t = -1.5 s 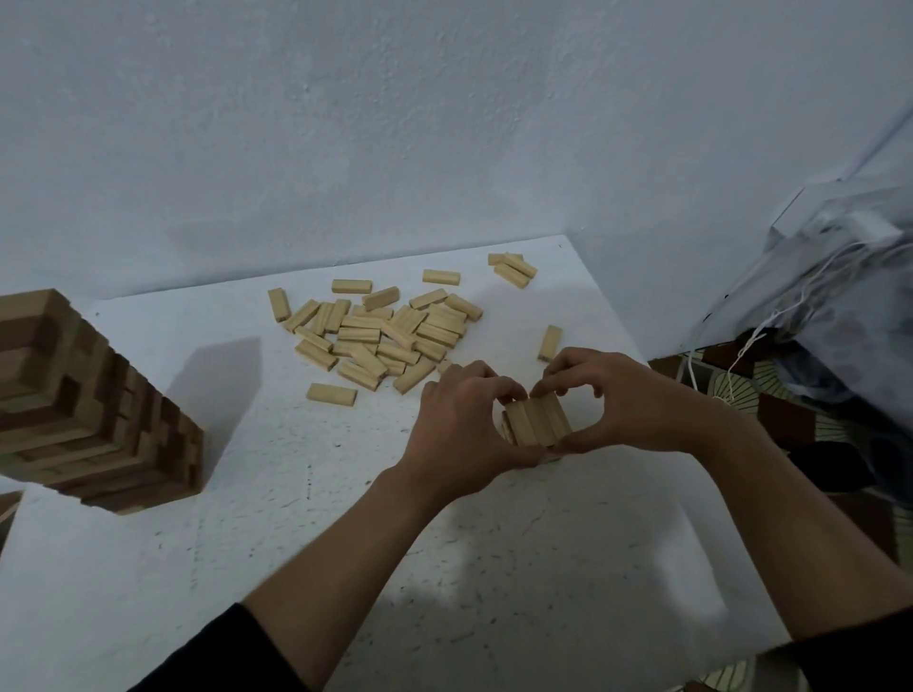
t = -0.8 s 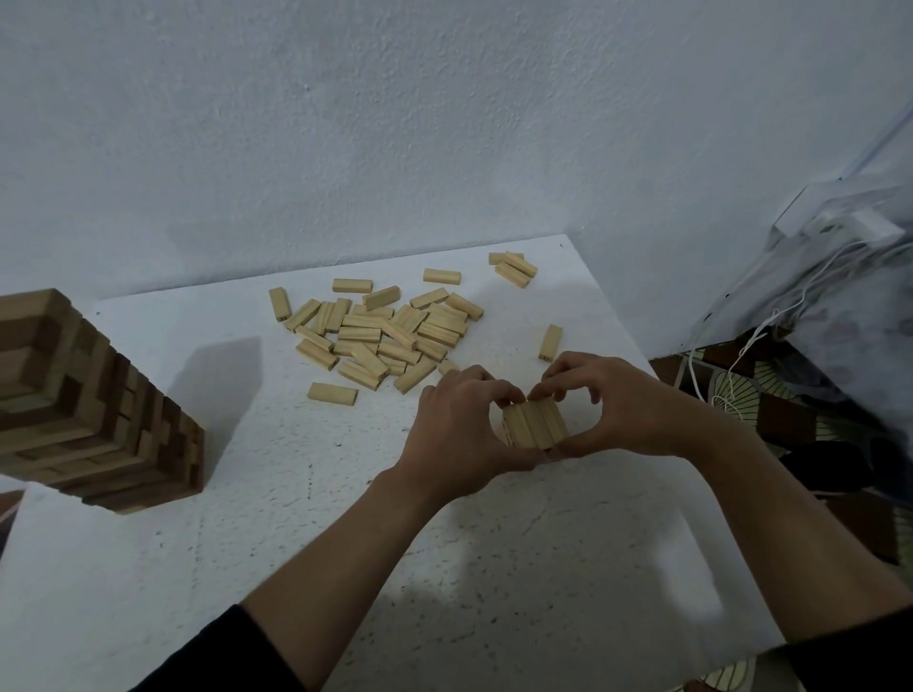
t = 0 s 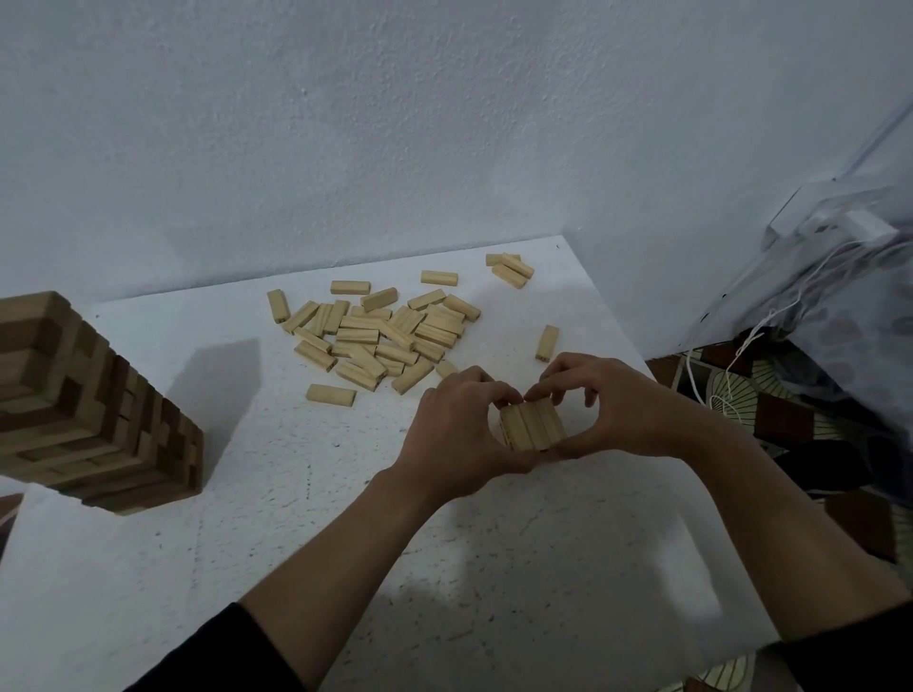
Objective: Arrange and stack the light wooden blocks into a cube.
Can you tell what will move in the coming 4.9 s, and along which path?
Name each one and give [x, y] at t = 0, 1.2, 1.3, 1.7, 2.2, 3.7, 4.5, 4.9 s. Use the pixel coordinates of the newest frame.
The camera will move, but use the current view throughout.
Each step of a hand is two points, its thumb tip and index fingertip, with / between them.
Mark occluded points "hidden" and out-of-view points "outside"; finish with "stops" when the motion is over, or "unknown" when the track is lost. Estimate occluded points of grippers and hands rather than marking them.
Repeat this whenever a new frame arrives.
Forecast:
row of light wooden blocks: hidden hidden hidden [370, 424] [342, 477] [351, 491] [347, 484] [339, 460]
left hand: [552, 452]/[522, 391] [394, 428]/[416, 402] [384, 431]/[406, 405] [348, 466]/[364, 436] [340, 528]/[332, 470] [347, 524]/[346, 441] [322, 517]/[308, 463] [320, 494]/[299, 442]
right hand: [544, 452]/[523, 394] [460, 378]/[445, 364] [442, 390]/[430, 381] [390, 447]/[369, 426] [374, 496]/[345, 454] [375, 477]/[376, 447] [364, 502]/[378, 443] [356, 477]/[370, 425]

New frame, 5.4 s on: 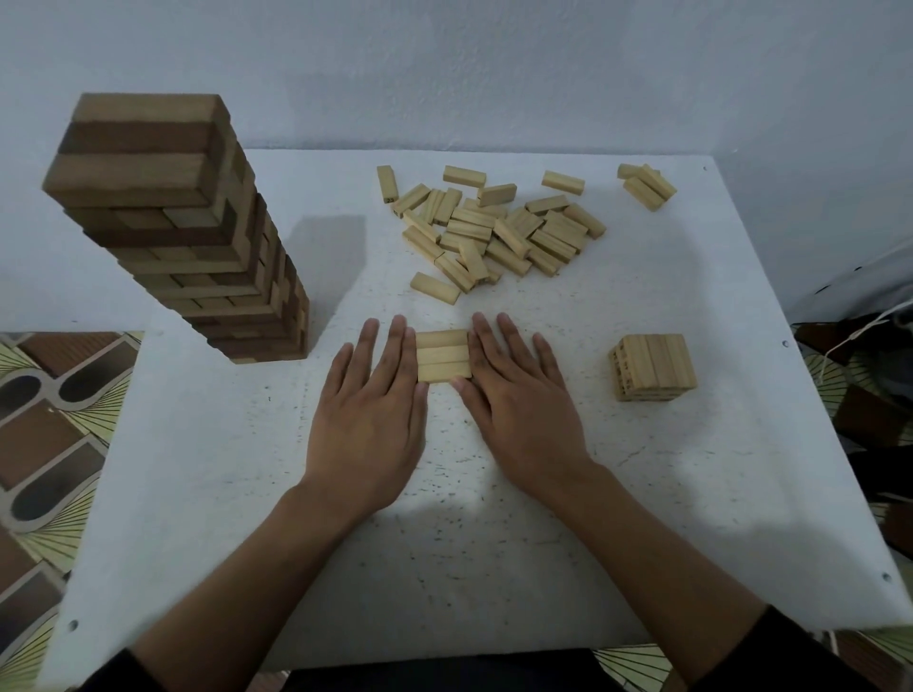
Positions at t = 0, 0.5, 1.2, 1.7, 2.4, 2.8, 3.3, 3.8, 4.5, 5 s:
row of light wooden blocks: [442, 355] [443, 356] [444, 360] [586, 325] [670, 352] stops
left hand: [419, 387]/[404, 332] [433, 387]/[413, 316] [431, 393]/[421, 342] [571, 360]/[554, 295] [678, 387]/[643, 323] [660, 388]/[642, 325] [658, 390]/[641, 326] [659, 392]/[640, 315] [471, 329]/[460, 272] [423, 380]/[435, 333]
right hand: [460, 376]/[473, 329] [447, 380]/[465, 296] [451, 380]/[457, 325] [598, 357]/[591, 295] [684, 382]/[672, 326] [680, 385]/[669, 331] [682, 386]/[670, 331] [685, 389]/[673, 316] [554, 292]/[544, 267] [456, 338]/[432, 300]

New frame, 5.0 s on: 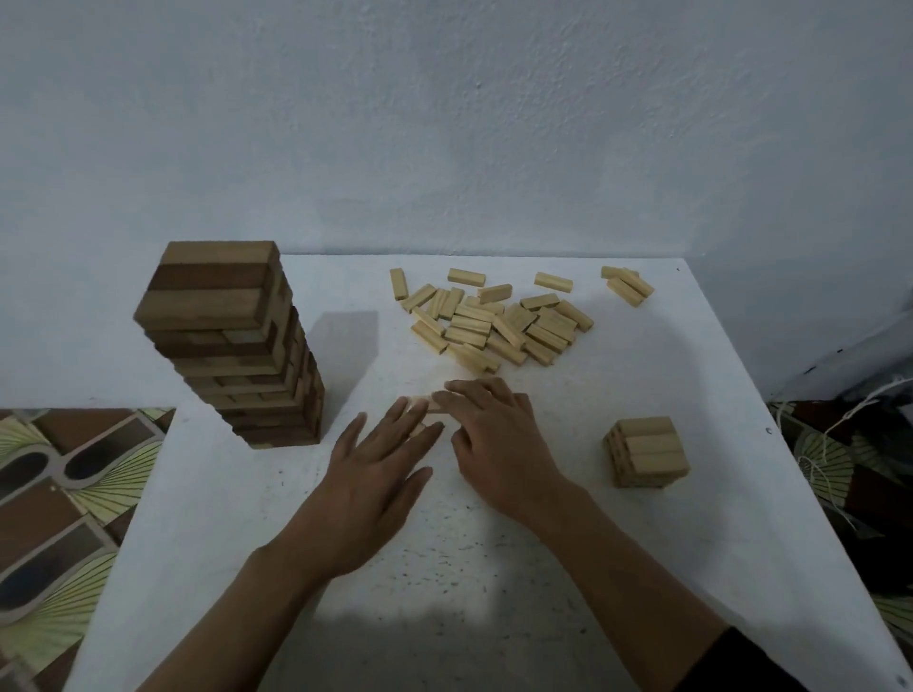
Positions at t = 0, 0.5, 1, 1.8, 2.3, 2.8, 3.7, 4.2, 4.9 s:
row of light wooden blocks: [428, 405] [428, 418] [441, 444] [447, 453] [450, 459] [507, 423] [651, 440] stops
left hand: [427, 467]/[439, 420] [409, 457]/[436, 414] [421, 462]/[443, 429] [445, 488]/[436, 432] [451, 492]/[445, 432] [508, 463]/[498, 398] [686, 470]/[647, 407] [694, 474]/[646, 412] [685, 469]/[639, 394]
right hand: [458, 425]/[436, 389] [465, 409]/[459, 375] [459, 441]/[458, 422] [443, 485]/[440, 423] [448, 491]/[449, 427] [512, 462]/[506, 392] [674, 469]/[651, 408] [670, 467]/[651, 407] [674, 464]/[652, 394]

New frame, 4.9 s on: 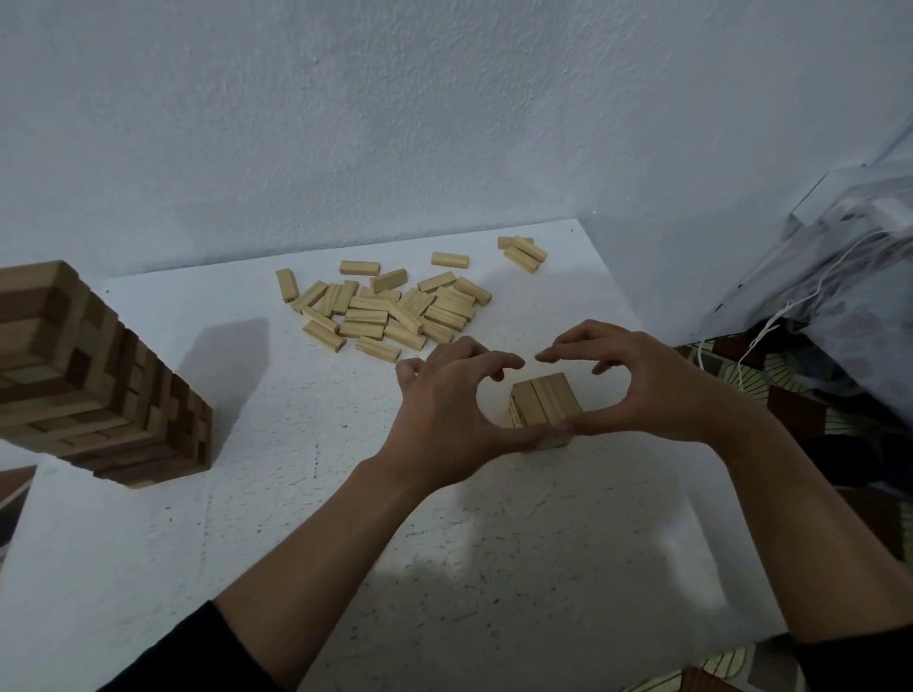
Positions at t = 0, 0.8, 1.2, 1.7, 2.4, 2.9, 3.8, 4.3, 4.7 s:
row of light wooden blocks: hidden hidden [330, 407] [322, 424] [333, 416] [347, 418] [346, 447] [344, 448] [356, 446]
left hand: [562, 426]/[524, 360] [376, 390]/[368, 356] [326, 431]/[330, 415] [325, 448]/[326, 417] [308, 443]/[334, 415] [325, 443]/[345, 421] [363, 469]/[351, 418] [342, 490]/[332, 420] [344, 473]/[355, 413]
right hand: [558, 423]/[535, 357] [381, 348]/[375, 324] [395, 377]/[386, 356] [396, 384]/[386, 340] [359, 401]/[360, 373] [359, 425]/[361, 410] [373, 463]/[353, 419] [381, 453]/[358, 409] [371, 459]/[379, 410]

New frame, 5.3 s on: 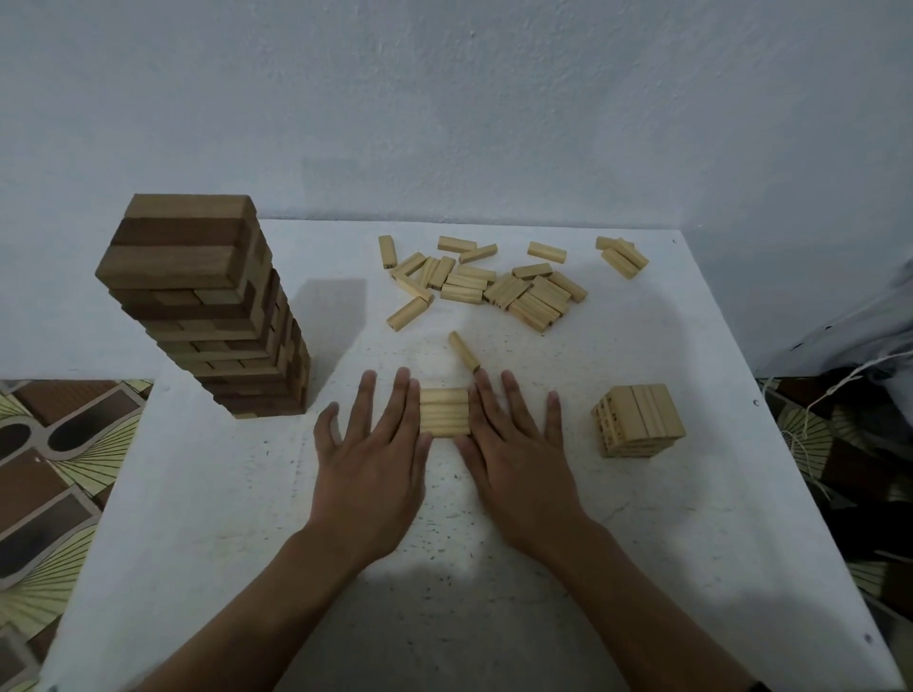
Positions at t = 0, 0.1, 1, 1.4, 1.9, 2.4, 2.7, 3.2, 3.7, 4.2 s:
row of light wooden blocks: [444, 411] [445, 411] [445, 410] [446, 410] [446, 412] [502, 369] [622, 380] [661, 405] stops
left hand: [421, 436]/[407, 390] [420, 436]/[406, 390] [433, 437]/[410, 375] [434, 437]/[427, 385] [431, 434]/[425, 391] [492, 403]/[481, 340] [622, 413]/[591, 351] [684, 438]/[636, 376] [669, 439]/[631, 375] [666, 441]/[624, 356]
right hand: [460, 435]/[473, 386] [460, 433]/[472, 385] [458, 424]/[480, 366] [446, 436]/[460, 384] [444, 438]/[458, 387] [506, 399]/[513, 331] [635, 414]/[617, 351] [681, 433]/[657, 377] [674, 439]/[654, 376] [684, 423]/[673, 358]

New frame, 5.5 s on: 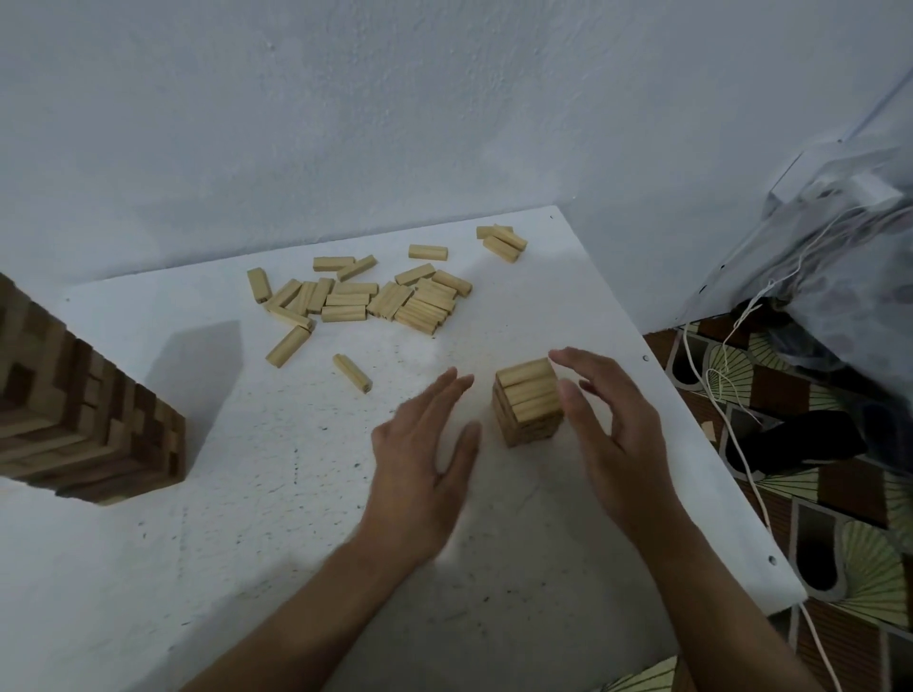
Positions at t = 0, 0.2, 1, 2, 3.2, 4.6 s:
row of light wooden blocks: hidden hidden [326, 394] [322, 392] [324, 465] [344, 470]
left hand: [475, 420]/[476, 369] [374, 383]/[393, 377] [328, 417]/[325, 393] [328, 420]/[311, 394] [333, 503]/[310, 425] [346, 509]/[333, 435]
right hand: [566, 386]/[553, 356] [519, 368]/[503, 346] [375, 377]/[384, 332] [339, 418]/[341, 393] [335, 485]/[327, 422] [341, 503]/[344, 421]

